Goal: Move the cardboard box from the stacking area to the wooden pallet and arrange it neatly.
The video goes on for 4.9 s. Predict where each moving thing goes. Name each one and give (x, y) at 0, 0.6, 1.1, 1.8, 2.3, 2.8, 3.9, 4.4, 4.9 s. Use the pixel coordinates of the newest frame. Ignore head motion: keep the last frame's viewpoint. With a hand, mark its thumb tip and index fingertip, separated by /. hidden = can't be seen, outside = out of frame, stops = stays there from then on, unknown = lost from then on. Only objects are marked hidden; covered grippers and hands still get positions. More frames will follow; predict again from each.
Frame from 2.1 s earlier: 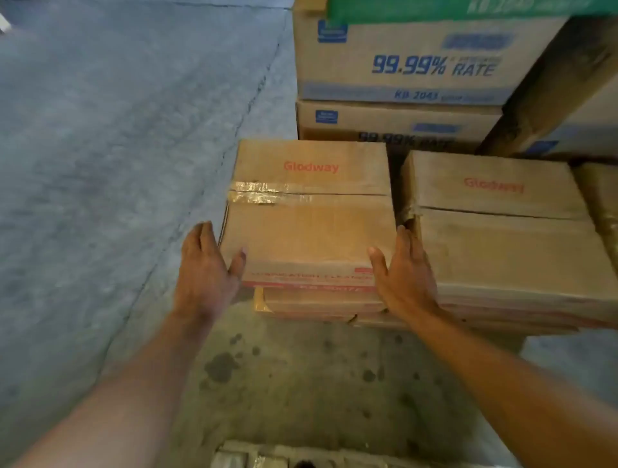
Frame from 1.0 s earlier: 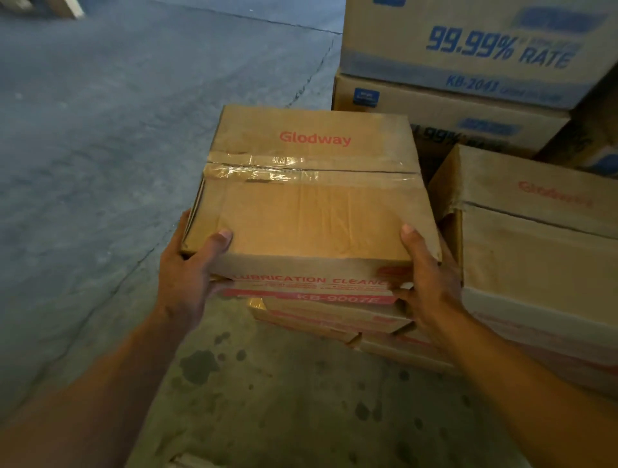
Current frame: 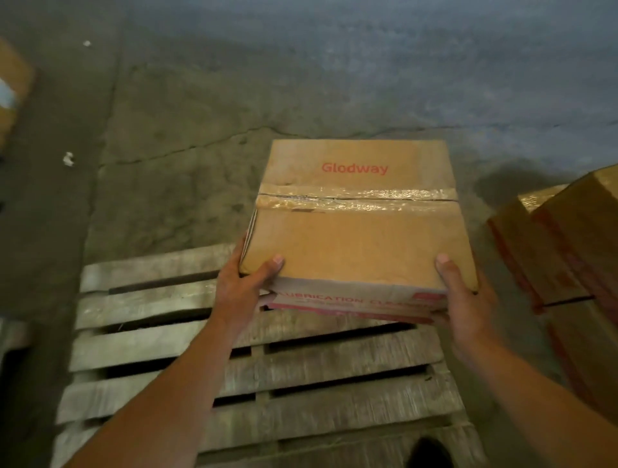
Glodway cardboard box: (357, 224) (129, 385) (122, 400) (129, 367) (134, 359) (137, 347) stops
left hand: (281, 259)/(263, 236) (28, 456)/(16, 424) outside/(6, 464) (18, 467)/(12, 433) (21, 461)/(12, 429) outside (572, 162)/(559, 103) (599, 182)/(594, 153) outside/(593, 164)
right hand: (442, 251)/(445, 249) (143, 421)/(186, 393) (144, 444)/(180, 415) (138, 419)/(173, 396) (146, 419)/(179, 398) (126, 415)/(162, 388) outside outside outside

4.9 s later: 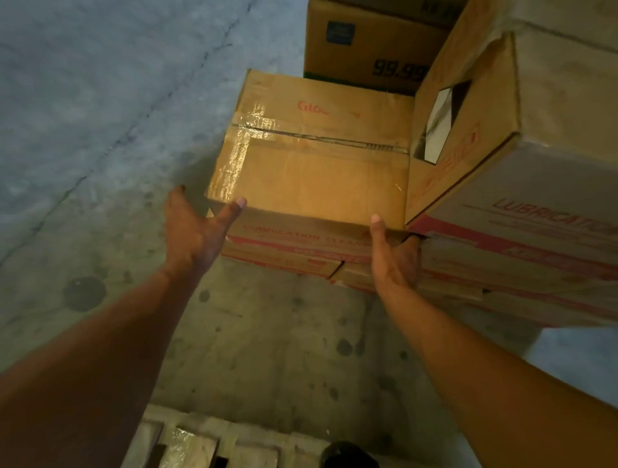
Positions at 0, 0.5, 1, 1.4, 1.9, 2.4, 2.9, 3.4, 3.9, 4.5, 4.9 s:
Glodway cardboard box with faded logo: (314, 164) (302, 165) (266, 169) (213, 172) outside outside hidden hidden hidden hidden hidden
left hand: (241, 203)/(192, 187) (230, 186)/(217, 180) (179, 201)/(153, 185) (94, 298)/(59, 279) unknown
right hand: (380, 216)/(416, 230) (358, 210)/(393, 225) (339, 205)/(375, 203) (348, 189)/(360, 169) outside outside unknown

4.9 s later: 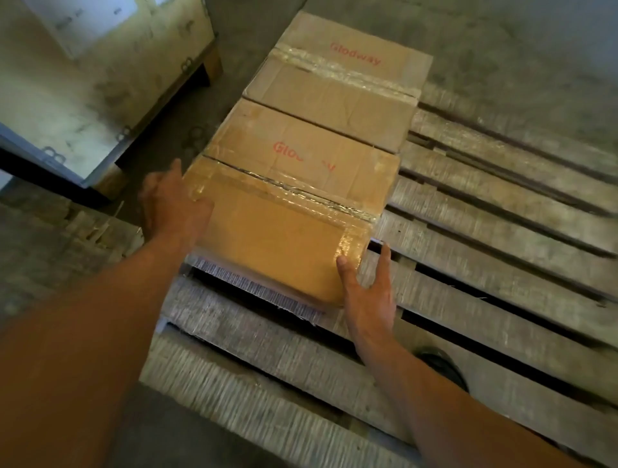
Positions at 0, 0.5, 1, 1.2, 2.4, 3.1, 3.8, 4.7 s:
Glodway cardboard box with torn side: outside outside outside outside outside outside (160, 408) (229, 327)
left hand: (206, 199)/(176, 158) outside outside outside outside unknown
right hand: (343, 250)/(389, 238) outside unknown

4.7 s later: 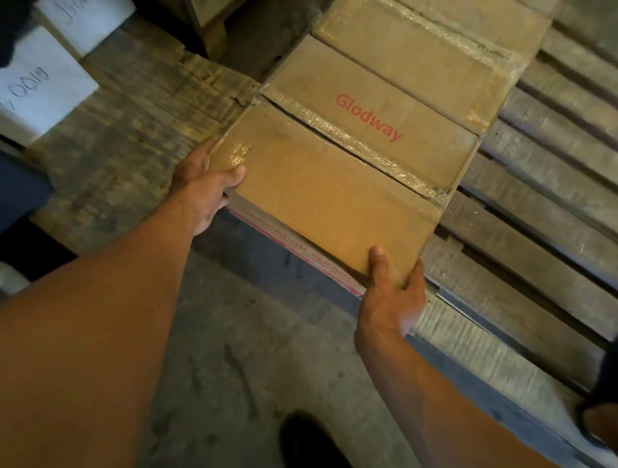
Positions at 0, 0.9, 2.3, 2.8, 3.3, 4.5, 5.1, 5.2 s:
Glodway cardboard box with torn side: (343, 164) (348, 165) hidden hidden hidden outside hidden hidden
left hand: (246, 171)/(226, 138) (252, 166)/(219, 123) unknown

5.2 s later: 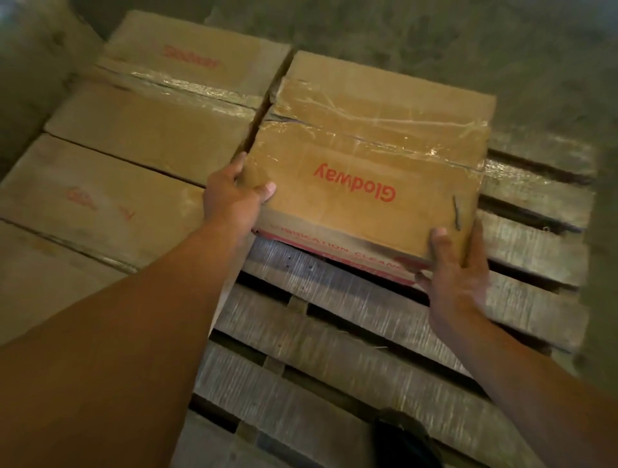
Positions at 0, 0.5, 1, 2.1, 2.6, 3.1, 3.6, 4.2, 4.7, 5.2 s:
Glodway cardboard box with wrinkled tape: (367, 164) (360, 165) (336, 148) stops
Glodway cardboard box: outside outside outside outside outside outside outside (537, 214) (513, 200) (491, 191)
left hand: (274, 184)/(239, 154) (273, 181)/(244, 183) (607, 276)/(549, 230) outside outside outside outside (540, 281)/(506, 252) (536, 282)/(497, 255) outside
right hand: (440, 222)/(481, 206) (435, 233)/(475, 219) outside outside unknown

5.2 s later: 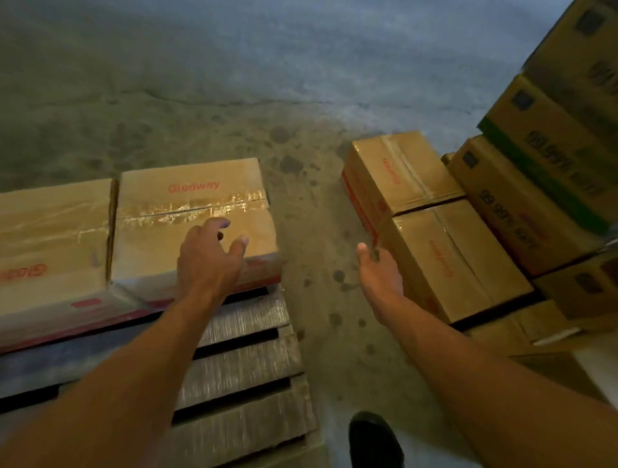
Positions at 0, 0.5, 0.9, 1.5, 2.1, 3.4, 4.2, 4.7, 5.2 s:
Glodway cardboard box: (398, 178) (398, 178) (400, 166) (373, 157) (385, 123) outside outside outside outside
left hand: (244, 237)/(229, 223) (340, 149)/(329, 139) (371, 144)/(357, 129) (343, 151)/(333, 150) (337, 124)/(319, 114) outside outside outside outside
right hand: (362, 242)/(377, 246) (398, 190)/(402, 202) (389, 196)/(403, 215) (395, 180)/(398, 187) (436, 146)/(439, 150) outside outside/(86, 439) (33, 465)/(93, 415) (64, 446)/(113, 401)

